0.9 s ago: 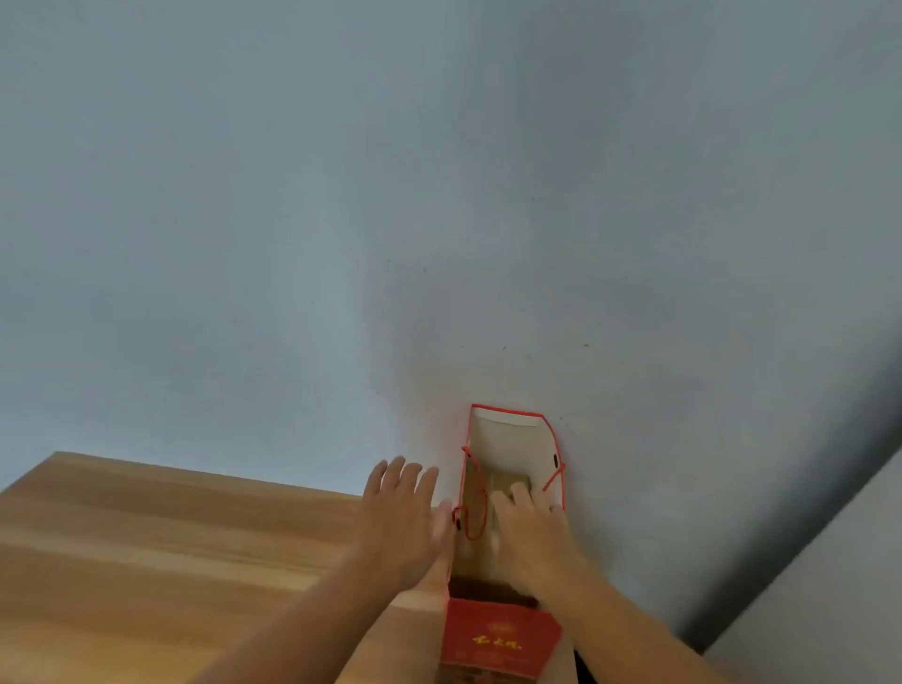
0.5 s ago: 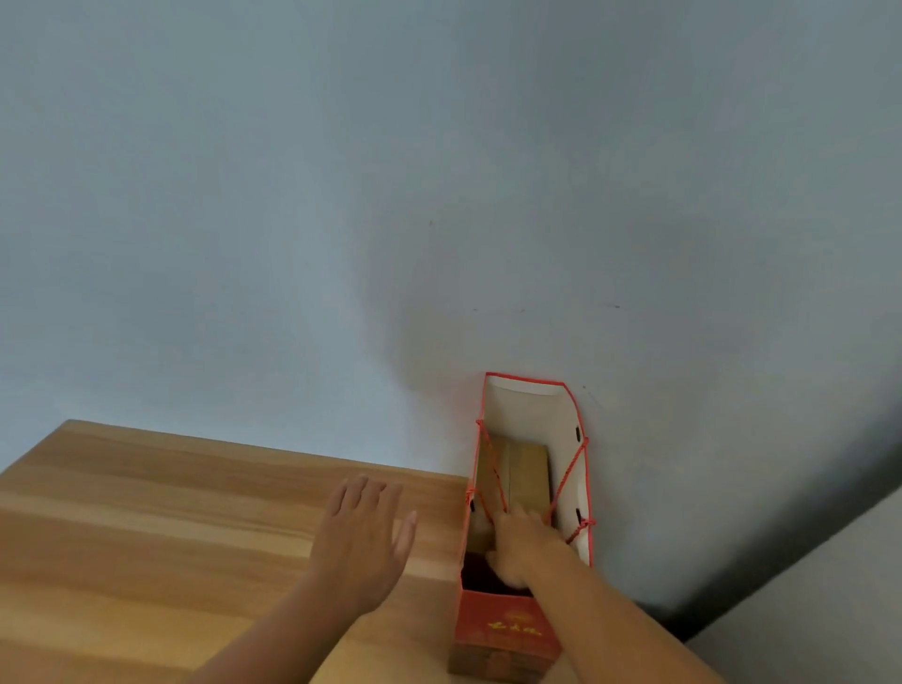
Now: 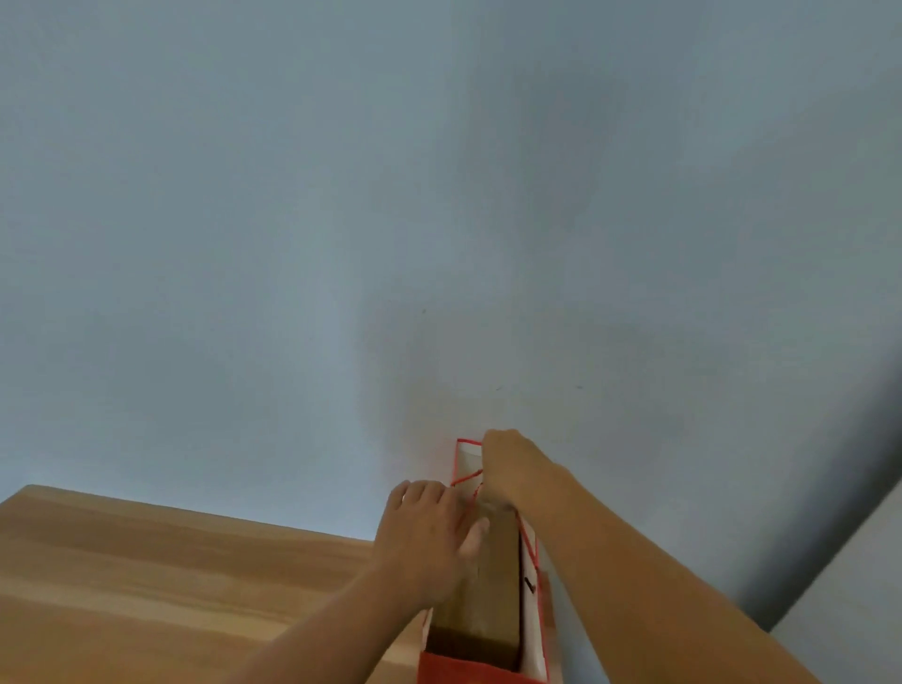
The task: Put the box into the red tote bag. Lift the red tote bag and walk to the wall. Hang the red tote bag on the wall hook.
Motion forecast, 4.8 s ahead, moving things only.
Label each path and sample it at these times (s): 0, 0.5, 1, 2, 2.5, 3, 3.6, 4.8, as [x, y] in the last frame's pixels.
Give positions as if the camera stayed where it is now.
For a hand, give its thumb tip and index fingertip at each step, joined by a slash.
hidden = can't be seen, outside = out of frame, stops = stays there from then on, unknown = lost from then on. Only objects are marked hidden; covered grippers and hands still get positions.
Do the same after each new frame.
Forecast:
red paper tote bag: [490, 592] [428, 618] outside hidden hidden outside outside outside
brown cardboard box: [482, 585] [301, 642] outside outside hidden outside outside hidden
left hand: [488, 517]/[469, 493] [397, 489]/[394, 486] outside unknown
right hand: [489, 476]/[489, 457] [428, 494]/[446, 494] [44, 568]/[31, 559] unknown

